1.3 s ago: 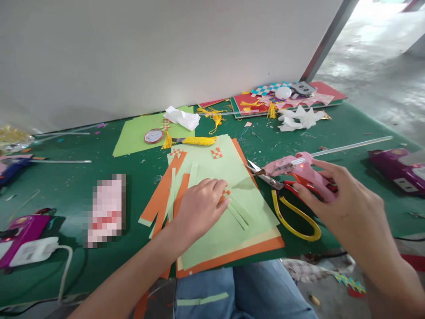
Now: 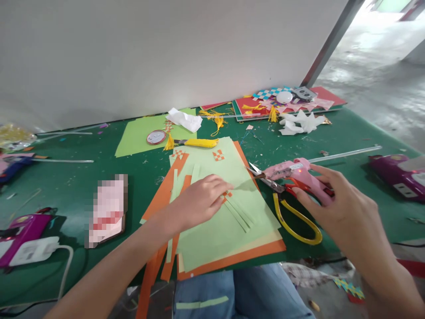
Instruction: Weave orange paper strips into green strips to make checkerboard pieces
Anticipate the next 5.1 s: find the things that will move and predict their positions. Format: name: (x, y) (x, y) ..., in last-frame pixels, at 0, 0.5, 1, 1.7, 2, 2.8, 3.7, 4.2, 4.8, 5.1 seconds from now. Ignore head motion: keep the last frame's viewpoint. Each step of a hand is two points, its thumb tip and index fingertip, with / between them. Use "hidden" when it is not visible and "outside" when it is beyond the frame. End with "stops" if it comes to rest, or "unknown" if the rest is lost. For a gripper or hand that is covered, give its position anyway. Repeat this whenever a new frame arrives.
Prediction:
pink hot glue gun: (296, 172) (304, 172) (301, 172) (301, 172) (301, 172) (288, 175) (253, 177) stops
woven orange and green paper strip piece: (227, 195) (221, 198) (219, 198) (225, 205) (226, 205) (222, 200) (219, 201) stops
left hand: (222, 197)/(234, 191) (218, 192)/(220, 186) (214, 195)/(217, 196) (217, 198)/(223, 199) (217, 198)/(224, 200) (216, 194)/(218, 194) stops
right hand: (296, 188)/(310, 168) (306, 189)/(318, 168) (302, 188)/(314, 166) (303, 189)/(314, 167) (302, 188)/(314, 167) (287, 191)/(296, 171) (259, 193)/(257, 182) stops

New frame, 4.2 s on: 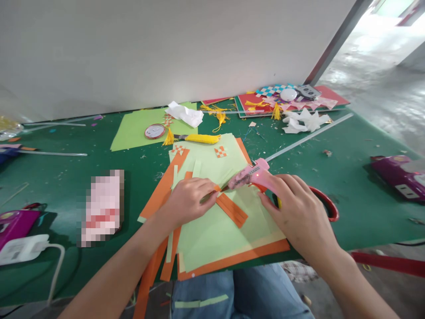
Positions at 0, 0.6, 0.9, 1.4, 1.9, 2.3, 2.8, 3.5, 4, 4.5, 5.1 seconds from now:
pink hot glue gun: (258, 174) (257, 173) (257, 173) (258, 173) (260, 174) (261, 175) (266, 172) (282, 168) stops
left hand: (217, 192)/(217, 192) (217, 193)/(217, 192) (217, 193)/(217, 192) (216, 193)/(215, 194) (215, 186)/(218, 184) (219, 188)/(219, 184) (220, 189)/(220, 184) (223, 190)/(221, 184) (217, 191)/(221, 186) stops
right hand: (266, 191)/(261, 179) (266, 192)/(263, 178) (267, 191)/(262, 178) (265, 192)/(262, 178) (263, 195)/(266, 181) (263, 196)/(267, 181) (267, 193)/(271, 176) (280, 187)/(292, 162) stops

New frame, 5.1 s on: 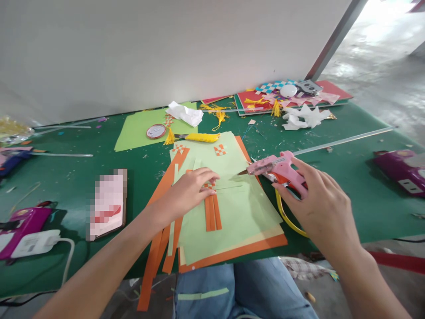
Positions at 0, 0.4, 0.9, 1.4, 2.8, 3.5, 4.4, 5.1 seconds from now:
pink hot glue gun: (282, 166) (282, 166) (281, 166) (283, 165) (284, 166) (285, 167) (294, 165) (302, 166)
woven orange and green paper strip piece: (213, 194) (213, 194) (213, 194) (213, 194) (214, 199) (214, 198) (210, 193) (213, 185)
left hand: (216, 189)/(222, 183) (214, 189)/(221, 184) (216, 188)/(222, 183) (213, 188)/(222, 185) (210, 198)/(214, 201) (216, 200)/(214, 202) (216, 199)/(221, 174) (216, 180)/(214, 175)
right hand: (279, 183)/(291, 158) (280, 181)/(291, 157) (279, 182)/(290, 157) (282, 182)/(293, 156) (282, 182)/(293, 156) (283, 182)/(293, 156) (290, 179)/(303, 155) (297, 182)/(313, 156)

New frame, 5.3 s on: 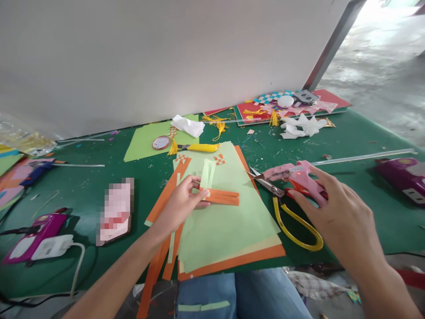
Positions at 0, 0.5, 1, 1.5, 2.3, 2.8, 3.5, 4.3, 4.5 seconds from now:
pink hot glue gun: (299, 175) (292, 175) (290, 175) (253, 181) (241, 183) (241, 184) (241, 183) (265, 177) (274, 175)
woven orange and green paper strip piece: (211, 192) (216, 198) (213, 197) stops
left hand: (208, 188)/(203, 182) (211, 205)/(212, 199) (206, 202)/(211, 202) (204, 201)/(204, 205) (202, 200)/(203, 205) (202, 201)/(203, 205) (203, 202)/(207, 200) (206, 201)/(207, 197) (207, 199)/(208, 195)
right hand: (294, 190)/(309, 166) (289, 190)/(303, 166) (286, 190)/(299, 166) (256, 201)/(258, 180) (244, 202)/(244, 188) (244, 201)/(243, 188) (244, 203)/(244, 188) (263, 196)/(268, 179) (272, 192)/(282, 175)

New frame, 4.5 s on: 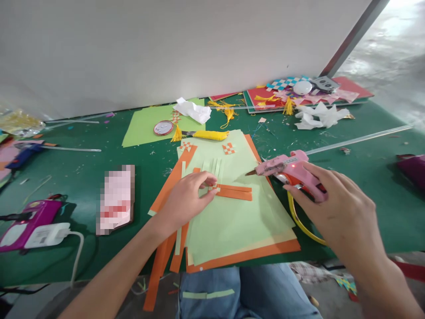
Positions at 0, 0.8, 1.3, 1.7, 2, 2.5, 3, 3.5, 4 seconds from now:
pink hot glue gun: (293, 166) (308, 157) stops
woven orange and green paper strip piece: (220, 189) (221, 189) (217, 189) (218, 189) (216, 190) (214, 190) (209, 178) (211, 184) (213, 186)
left hand: (217, 190)/(217, 186) (217, 191)/(218, 186) (207, 184)/(207, 177) (209, 182)/(213, 172) (214, 163)/(218, 161) (204, 168)/(199, 180) (199, 164)/(195, 177) (202, 164)/(197, 175) (205, 166)/(202, 176)
right hand: (292, 184)/(303, 166) (304, 164)/(319, 151) (258, 188)/(258, 170) (239, 194)/(234, 195) (239, 193)/(237, 197) (226, 200)/(230, 186) (211, 190)/(206, 186) (211, 191)/(208, 184) (210, 188)/(214, 187)

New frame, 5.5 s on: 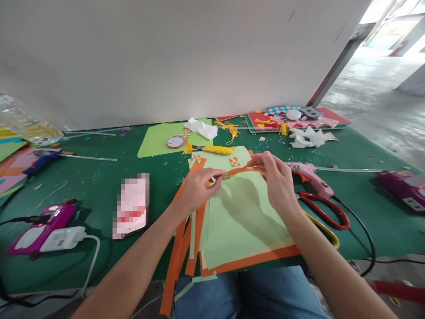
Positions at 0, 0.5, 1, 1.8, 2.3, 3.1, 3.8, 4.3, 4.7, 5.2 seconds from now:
woven orange and green paper strip piece: (228, 175) (228, 175) (228, 176) (223, 172) (224, 173) (227, 177) (229, 177) (233, 182) stops
left hand: (221, 178)/(226, 174) (220, 175)/(222, 164) (227, 178)/(224, 184) (222, 171)/(219, 175) (225, 178)/(209, 185) (229, 179)/(212, 187) (226, 175)/(225, 184) (230, 182)/(225, 195) (230, 183)/(225, 196) (229, 185)/(221, 193)
right hand: (263, 154)/(249, 159) (231, 178)/(232, 182) (233, 178)/(234, 185) (233, 177)/(234, 178) (231, 182)/(235, 190) (231, 182)/(232, 190) (229, 183)/(238, 192) (232, 181)/(231, 186) (235, 174)/(234, 184) (237, 175)/(236, 178)

